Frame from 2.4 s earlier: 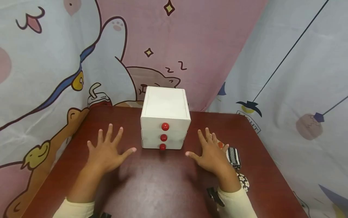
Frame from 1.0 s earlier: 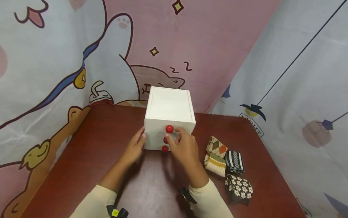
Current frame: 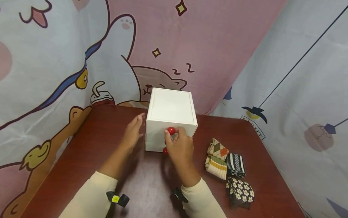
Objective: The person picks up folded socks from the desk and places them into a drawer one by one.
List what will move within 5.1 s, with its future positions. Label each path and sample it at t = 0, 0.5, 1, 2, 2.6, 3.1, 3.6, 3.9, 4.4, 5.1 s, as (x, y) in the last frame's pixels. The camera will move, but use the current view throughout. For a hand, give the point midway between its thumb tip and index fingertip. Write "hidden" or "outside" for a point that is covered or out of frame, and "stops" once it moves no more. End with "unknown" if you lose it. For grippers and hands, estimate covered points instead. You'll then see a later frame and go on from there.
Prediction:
white top drawer with red knob: (171, 128) (172, 129) (172, 133) (172, 142) stops
left hand: (146, 114) (154, 110) stops
right hand: (174, 132) (174, 133) (175, 139) (177, 158) (176, 162) (176, 164) (193, 159) (212, 153) (223, 149) (218, 154)

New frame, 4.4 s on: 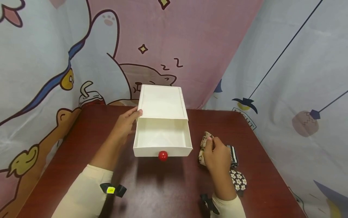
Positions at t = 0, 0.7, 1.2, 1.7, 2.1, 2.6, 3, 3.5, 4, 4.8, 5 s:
green, yellow and cream striped folded socks: (203, 157) (203, 157) (206, 159) (205, 162) (203, 163) (202, 154) (207, 138) (203, 123) (189, 116) (152, 129) (149, 133)
right hand: (213, 142) (210, 148) (211, 153) (209, 159) (205, 159) (203, 151) (211, 133) (208, 117) (192, 110) (153, 126) (149, 132)

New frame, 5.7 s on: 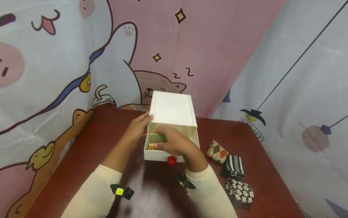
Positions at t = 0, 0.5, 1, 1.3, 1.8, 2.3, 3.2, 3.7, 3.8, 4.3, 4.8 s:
dark folded socks with white flowers: (240, 193) (240, 193) (240, 193) (240, 193) (240, 193) (240, 193) (240, 193) (253, 197) stops
right hand: (158, 143) (158, 143) (170, 127) (183, 126) (204, 132) (223, 136) (246, 173) (246, 187) (245, 188) (245, 193) (243, 189)

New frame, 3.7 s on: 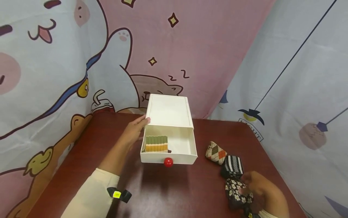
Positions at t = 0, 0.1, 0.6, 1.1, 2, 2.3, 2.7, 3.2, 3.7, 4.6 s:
dark folded socks with white flowers: (239, 193) (239, 194) (239, 195) (238, 195) (226, 166) (221, 153) (216, 137) (196, 129) (185, 132) (181, 142)
right hand: (244, 187) (244, 188) (244, 193) (241, 189) (228, 163) (224, 152) (219, 136) (201, 127) (189, 130) (180, 141)

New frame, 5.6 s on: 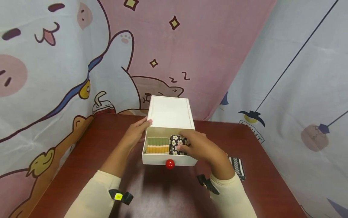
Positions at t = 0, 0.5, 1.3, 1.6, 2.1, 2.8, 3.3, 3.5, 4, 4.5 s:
white top drawer with red knob: (170, 148) (170, 148) (170, 148) (170, 148) (170, 148) (170, 148) (170, 146) (170, 144) (169, 139) (170, 136)
right hand: (180, 143) (184, 147) (183, 144) (178, 151) (173, 163) (171, 165) (171, 160) (171, 155) (170, 145) (171, 140)

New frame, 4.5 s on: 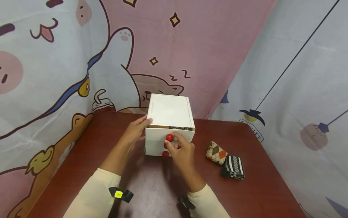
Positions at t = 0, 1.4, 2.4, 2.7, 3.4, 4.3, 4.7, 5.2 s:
white middle drawer with red knob: (164, 145) (167, 143) (167, 146) (168, 149) (167, 155) stops
right hand: (171, 138) (170, 145) (170, 153) (170, 160) (169, 173) (180, 167) (211, 150) (229, 147)

